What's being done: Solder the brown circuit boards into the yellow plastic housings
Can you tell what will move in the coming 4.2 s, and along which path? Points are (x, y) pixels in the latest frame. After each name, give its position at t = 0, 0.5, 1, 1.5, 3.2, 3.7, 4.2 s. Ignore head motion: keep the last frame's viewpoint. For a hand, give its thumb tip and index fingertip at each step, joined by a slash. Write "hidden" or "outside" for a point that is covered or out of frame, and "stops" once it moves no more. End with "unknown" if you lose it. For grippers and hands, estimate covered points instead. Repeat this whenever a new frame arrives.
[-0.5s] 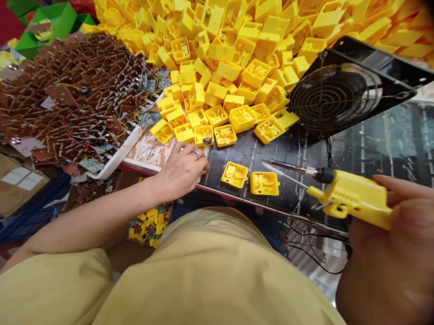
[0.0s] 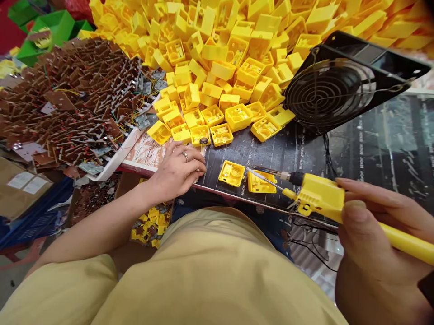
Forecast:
yellow soldering gun: (321, 197) (319, 197) (300, 199) hidden (297, 196) (283, 203) (268, 210)
left hand: (202, 170)/(204, 172) (207, 165)/(207, 171) (219, 163)/(222, 166) (222, 161)/(219, 165) (217, 165)/(216, 166) (219, 170)/(219, 173) (217, 170)/(217, 174)
right hand: (337, 200)/(351, 181) (333, 202)/(352, 179) (300, 217)/(329, 193) unknown

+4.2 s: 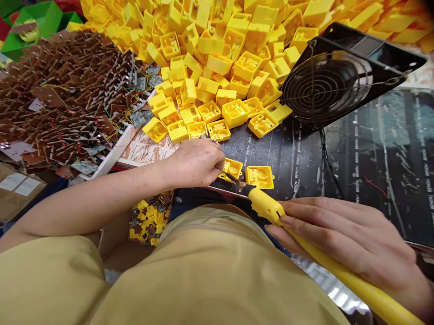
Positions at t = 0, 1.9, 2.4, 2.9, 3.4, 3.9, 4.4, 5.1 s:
yellow soldering gun: (266, 206) hidden (298, 155) (286, 150) (289, 146) (276, 144) (281, 146) (233, 143)
yellow plastic housing: (231, 170) (231, 170) (179, 186) hidden hidden hidden hidden hidden
yellow plastic housing: (259, 177) (259, 177) (257, 178) (251, 172) (256, 173) (261, 174) (269, 176) (272, 172)
yellow plastic housing: (218, 131) (218, 131) (218, 131) (228, 157) (235, 170) (244, 168) (249, 169) (249, 169)
yellow plastic housing: (197, 131) (197, 131) (197, 131) (197, 131) (197, 131) (207, 158) (219, 171) (219, 170)
left hand: (215, 167)/(215, 171) (216, 159)/(222, 151) (182, 198)/(202, 185) (233, 167)/(227, 150) (230, 177)/(242, 148) (202, 158)/(214, 142) (174, 122)/(182, 116) (121, 118)/(130, 113)

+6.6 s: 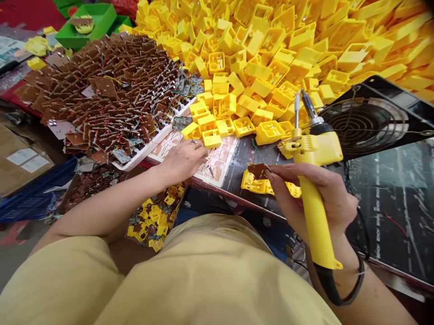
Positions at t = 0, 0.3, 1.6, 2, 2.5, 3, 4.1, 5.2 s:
yellow soldering gun: (313, 151) (319, 157) (333, 210) (304, 205) (328, 203) hidden (305, 203) (296, 210)
left hand: (206, 164)/(206, 162) (247, 178)/(251, 163) (237, 169)/(237, 171) (237, 169)/(238, 171) (237, 167)/(237, 171) (242, 165)/(241, 167) (242, 171)/(238, 172) (241, 174)/(235, 178)
right hand: (268, 178)/(281, 170) (269, 182)/(283, 176) (333, 228)/(358, 203) (304, 222)/(321, 221) (317, 222)/(336, 224) unknown

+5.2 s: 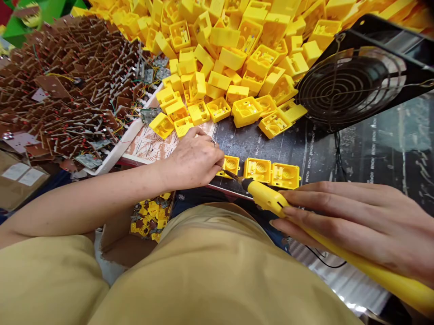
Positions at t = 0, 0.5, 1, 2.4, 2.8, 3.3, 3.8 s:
yellow soldering gun: (267, 198) hidden hidden (289, 125) (330, 136) (335, 163) (296, 201)
yellow plastic housing: (285, 175) (285, 175) hidden (267, 175) stops
yellow plastic housing: (258, 171) (258, 171) hidden (236, 176) (243, 171) (237, 170) (237, 170)
yellow plastic housing: (229, 167) (229, 167) (224, 157) (214, 152) (219, 150) (224, 149) (224, 149)
left hand: (216, 164)/(213, 168) (216, 161)/(214, 165) (222, 165)/(239, 149) (233, 160)/(242, 139) (239, 155)/(244, 150) (224, 165)/(225, 168) (224, 158)/(223, 161)

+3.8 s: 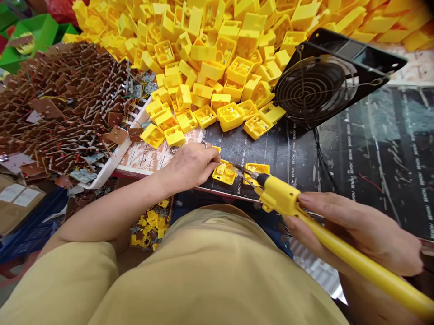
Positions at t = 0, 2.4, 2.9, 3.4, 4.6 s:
yellow soldering gun: (279, 196) (270, 205) (269, 175) (267, 152) (323, 131)
yellow plastic housing: (257, 173) (257, 173) (257, 173) (240, 170) (238, 168)
brown circuit board: (117, 135) (117, 135) (117, 135) (120, 127) (252, 159)
left hand: (214, 161)/(213, 164) (211, 168)/(213, 172) (211, 166)/(217, 160) (121, 130)/(117, 123) (119, 92)/(130, 95)
right hand: (290, 214)/(294, 200) (280, 224)/(291, 226) unknown

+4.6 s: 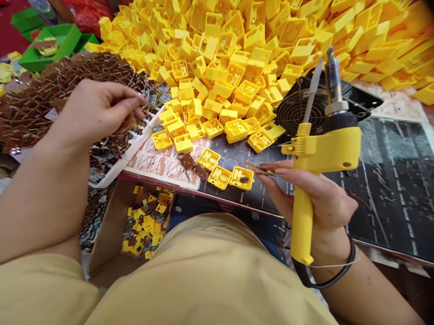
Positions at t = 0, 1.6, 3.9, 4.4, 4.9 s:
yellow soldering gun: (322, 151) (292, 201) hidden hidden hidden
yellow plastic housing: (220, 177) (220, 177) (220, 177) (222, 187) hidden
left hand: (145, 102)/(151, 104) (234, 167)/(228, 168) (230, 178)/(228, 181) (230, 199)/(241, 172) unknown
right hand: (260, 183)/(273, 174) (298, 215)/(309, 220) unknown

